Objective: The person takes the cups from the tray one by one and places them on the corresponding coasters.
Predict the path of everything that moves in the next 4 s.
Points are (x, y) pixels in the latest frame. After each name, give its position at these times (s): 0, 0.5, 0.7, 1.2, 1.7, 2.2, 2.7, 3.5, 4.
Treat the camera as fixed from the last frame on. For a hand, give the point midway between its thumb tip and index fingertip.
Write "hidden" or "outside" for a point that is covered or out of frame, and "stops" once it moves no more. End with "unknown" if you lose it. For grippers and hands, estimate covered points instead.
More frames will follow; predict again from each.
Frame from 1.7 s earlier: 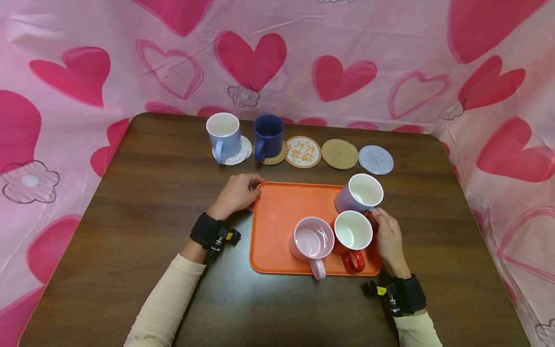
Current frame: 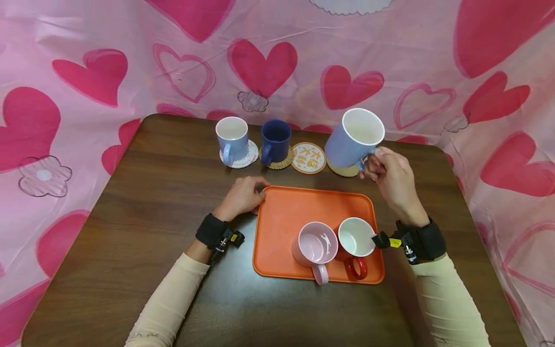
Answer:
light blue mug: (355, 140) (335, 135) (331, 135) (322, 135) (313, 142) (311, 147) stops
right hand: (377, 160) (355, 149) (351, 147) (340, 145) (327, 151) (327, 156) stops

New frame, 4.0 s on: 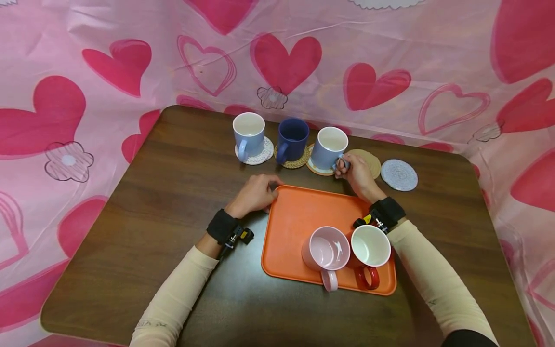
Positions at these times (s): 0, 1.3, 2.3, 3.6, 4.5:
red mug: (368, 250) (368, 250) (368, 246) (363, 229) (364, 230)
right hand: (341, 161) (396, 184) (366, 279) (378, 252) (380, 254)

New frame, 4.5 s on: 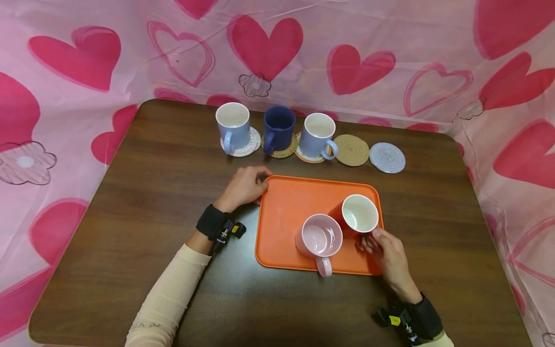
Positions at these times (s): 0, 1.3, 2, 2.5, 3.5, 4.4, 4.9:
red mug: (356, 217) (389, 186) (386, 154) (377, 141) (366, 135) (360, 137) (358, 138)
right hand: (372, 240) (415, 218) (408, 179) (396, 161) (380, 147) (373, 148) (372, 150)

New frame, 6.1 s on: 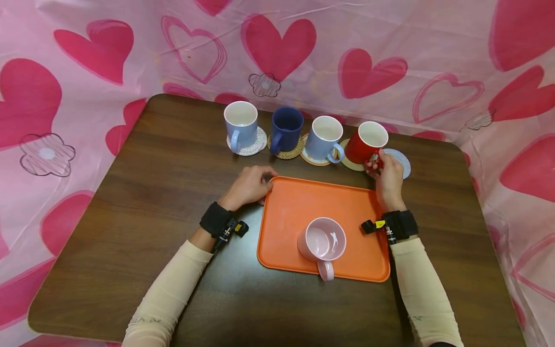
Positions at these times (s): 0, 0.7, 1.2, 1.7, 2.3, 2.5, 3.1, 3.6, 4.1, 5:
right hand: (378, 154) (392, 152) (404, 154) (382, 179) (340, 241) (333, 265) (324, 280) (337, 268) (342, 259) (341, 258)

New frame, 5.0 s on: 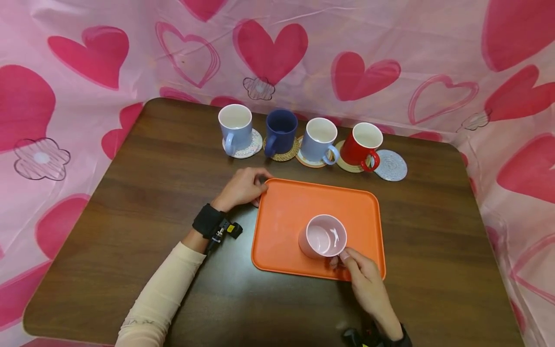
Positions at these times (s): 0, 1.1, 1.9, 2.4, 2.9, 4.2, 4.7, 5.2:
pink mug: (323, 238) (342, 223) (396, 178) (418, 161) (433, 153) (413, 151) (406, 153) (403, 154)
right hand: (335, 260) (361, 253) (414, 214) (435, 192) (447, 179) (422, 166) (416, 165) (414, 167)

